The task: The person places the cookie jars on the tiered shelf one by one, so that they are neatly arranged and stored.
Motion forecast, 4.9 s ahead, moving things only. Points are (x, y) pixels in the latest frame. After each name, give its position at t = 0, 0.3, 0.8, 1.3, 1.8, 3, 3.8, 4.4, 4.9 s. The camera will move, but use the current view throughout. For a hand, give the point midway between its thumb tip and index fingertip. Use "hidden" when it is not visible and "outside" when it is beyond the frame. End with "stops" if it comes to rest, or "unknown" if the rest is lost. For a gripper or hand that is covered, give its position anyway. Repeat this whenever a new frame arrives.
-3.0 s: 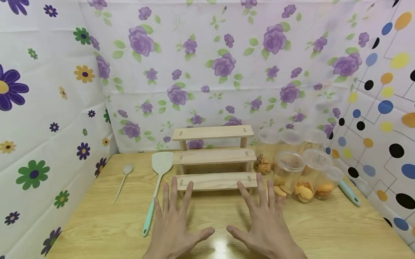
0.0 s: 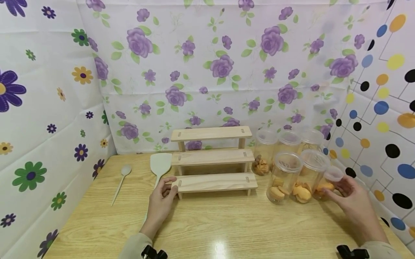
small clear jar of cookies: (328, 182) (333, 179) (348, 159) (344, 135) (295, 125) (213, 123) (188, 117) (182, 120) (181, 121)
right hand: (319, 180) (325, 178) (338, 158) (334, 136) (288, 127) (210, 122) (186, 118) (180, 121) (180, 121)

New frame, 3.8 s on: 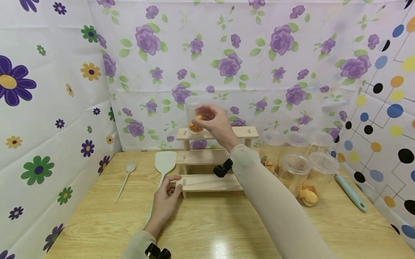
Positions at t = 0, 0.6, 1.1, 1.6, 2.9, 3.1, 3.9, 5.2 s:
small clear jar of cookies: (195, 115) (189, 119) stops
right hand: (193, 116) (186, 119) (186, 120) (191, 115) (250, 121) (271, 123) (333, 154) (309, 185)

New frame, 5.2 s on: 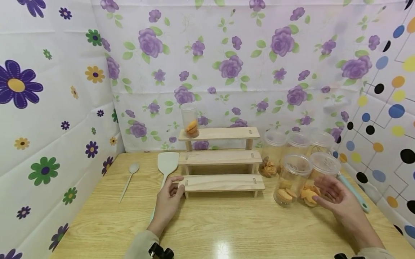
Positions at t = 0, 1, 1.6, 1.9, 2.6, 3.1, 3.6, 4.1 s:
tall clear jar of flower-shaped cookies: (318, 180) (323, 179) (341, 164) (345, 150) (329, 117) (297, 110) (261, 107) (227, 103)
right hand: (310, 186) (314, 185) (328, 174) (333, 159) (320, 130) (288, 120) (254, 117) (225, 112)

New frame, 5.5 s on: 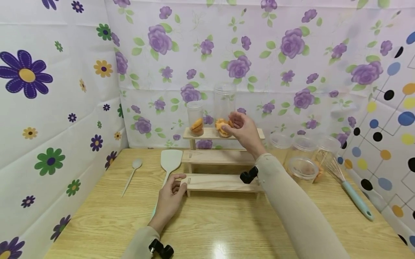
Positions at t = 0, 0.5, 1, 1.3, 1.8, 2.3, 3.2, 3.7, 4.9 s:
tall clear jar of oblong biscuits: (301, 176) (301, 176) (301, 176) (301, 176) (301, 176) (301, 176) (298, 184) (297, 185) (301, 183)
right hand: (224, 121) (234, 116) (260, 117) (278, 123) (306, 137) (309, 157) (294, 183) (289, 189) (290, 190)

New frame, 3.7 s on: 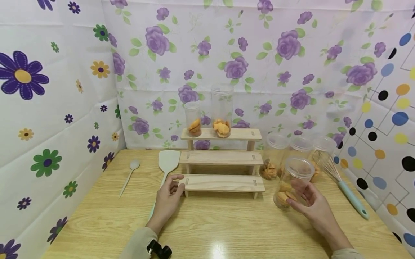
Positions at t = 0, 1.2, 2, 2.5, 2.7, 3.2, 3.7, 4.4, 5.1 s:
tall clear jar of oblong biscuits: (292, 184) (296, 183) (300, 175) (298, 156) (296, 150) (289, 132) (273, 117) (257, 108) (250, 110)
right hand: (286, 189) (287, 190) (289, 184) (288, 168) (286, 160) (280, 145) (265, 129) (249, 119) (246, 120)

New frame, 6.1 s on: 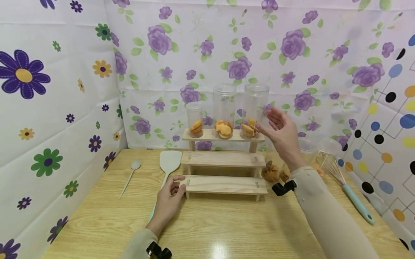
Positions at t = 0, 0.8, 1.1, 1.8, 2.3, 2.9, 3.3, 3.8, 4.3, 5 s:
tall clear jar of golden cookies: (322, 160) (322, 160) (322, 160) (322, 160) (322, 160) (322, 160) (326, 157) (330, 157) (336, 149) (361, 123)
right hand: (260, 116) (299, 134) (317, 139) (335, 147) (327, 155) (314, 165) (312, 167) (312, 166) (321, 160) (334, 139)

